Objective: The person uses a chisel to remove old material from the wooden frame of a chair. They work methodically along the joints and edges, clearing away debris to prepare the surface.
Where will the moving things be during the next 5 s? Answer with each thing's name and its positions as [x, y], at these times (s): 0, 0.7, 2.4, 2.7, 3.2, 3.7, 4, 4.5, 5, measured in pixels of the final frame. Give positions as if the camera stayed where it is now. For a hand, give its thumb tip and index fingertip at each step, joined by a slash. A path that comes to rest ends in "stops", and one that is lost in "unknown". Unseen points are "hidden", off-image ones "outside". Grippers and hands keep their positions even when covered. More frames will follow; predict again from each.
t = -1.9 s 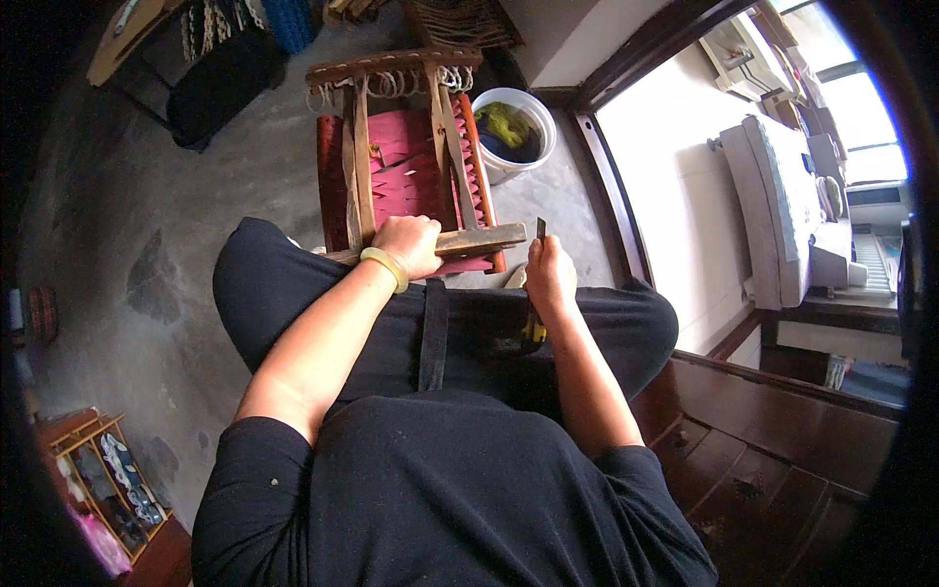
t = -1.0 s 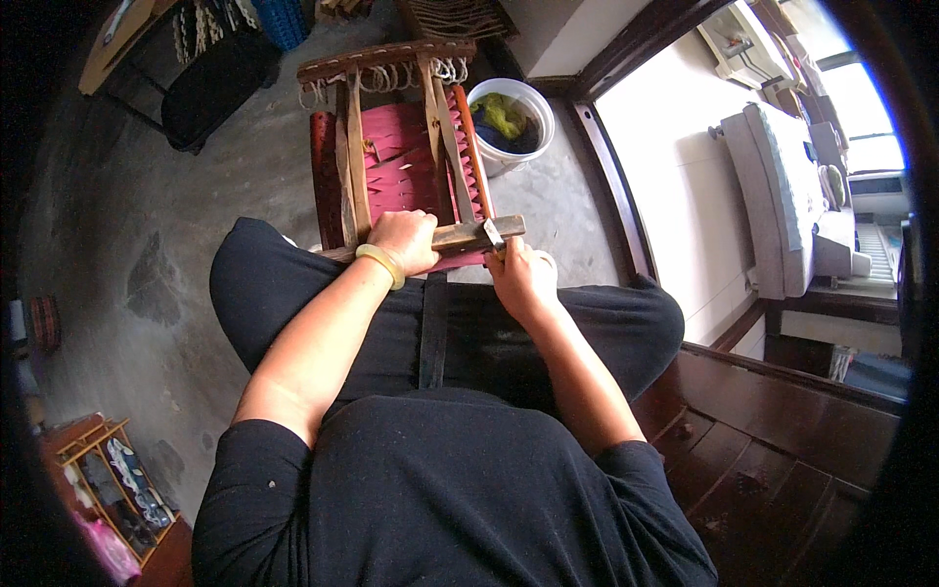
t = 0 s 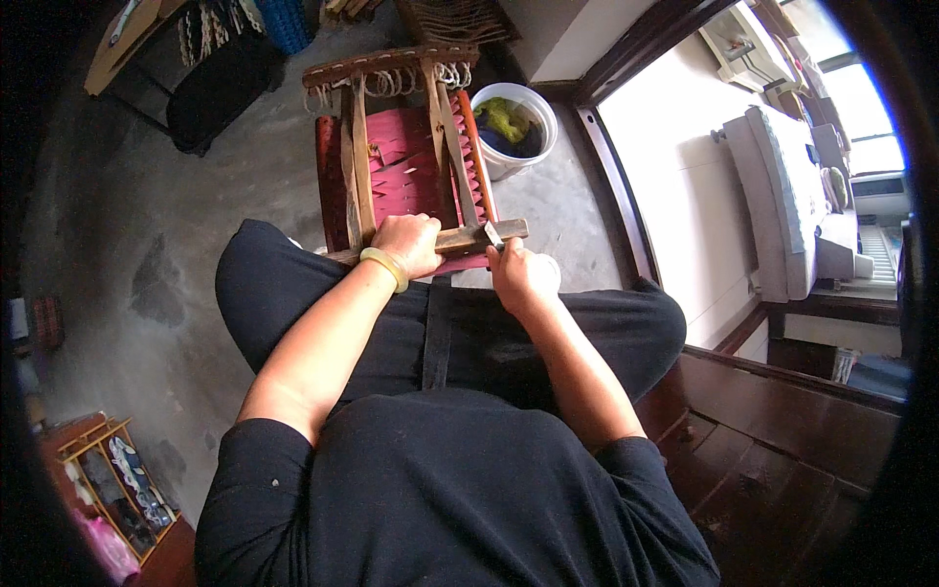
yellow and black utility knife: [500, 247] [496, 241] [469, 245] [503, 240] [522, 235] [554, 239] [465, 250] [579, 247] [478, 245]
right hand: [489, 251]/[513, 258] [489, 245]/[508, 256] [463, 248]/[484, 260] [499, 243]/[515, 256] [514, 237]/[532, 251] [541, 239]/[555, 252] [462, 251]/[484, 262] [558, 244]/[572, 255] [476, 251]/[497, 259]

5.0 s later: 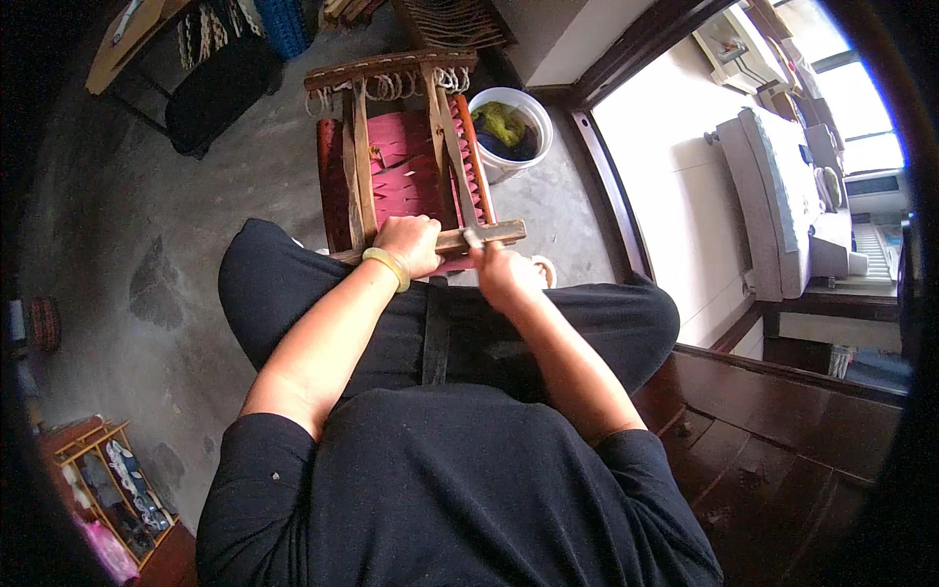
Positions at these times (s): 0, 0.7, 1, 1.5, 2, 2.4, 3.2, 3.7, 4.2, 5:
yellow and black utility knife: [477, 245] [469, 247] [483, 252] [526, 238] [492, 256] [516, 236] [521, 212] [519, 212] [521, 217] [518, 221]
right hand: [475, 251]/[495, 258] [466, 256]/[487, 263] [481, 258]/[503, 261] [510, 241]/[530, 247] [480, 268]/[497, 242] [511, 248]/[514, 225] [487, 222]/[505, 214] [487, 225]/[502, 211] stops

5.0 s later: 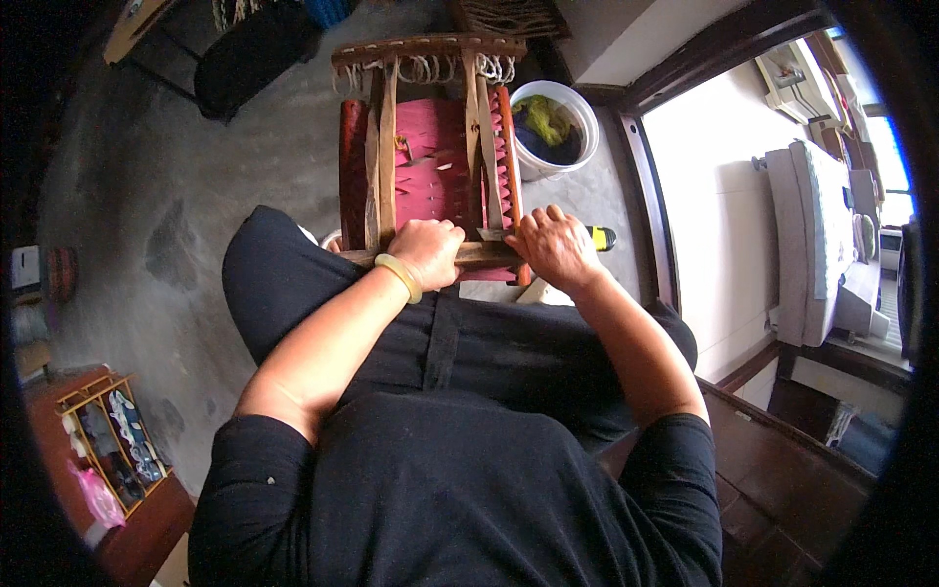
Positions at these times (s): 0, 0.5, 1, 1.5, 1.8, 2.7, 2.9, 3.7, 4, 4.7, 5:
yellow and black utility knife: [549, 236] [543, 223] [550, 240] [552, 239] [550, 238] [548, 234] [545, 236] [537, 149] [534, 151] [531, 179] [543, 208]
right hand: [507, 238]/[527, 225] [499, 223]/[522, 212] [510, 240]/[528, 230] [509, 247]/[528, 234] [509, 248]/[527, 234] [506, 234]/[527, 224] [510, 235]/[528, 219] [500, 136]/[522, 140] [495, 140]/[513, 144] [499, 173]/[519, 176] [501, 207]/[523, 196]

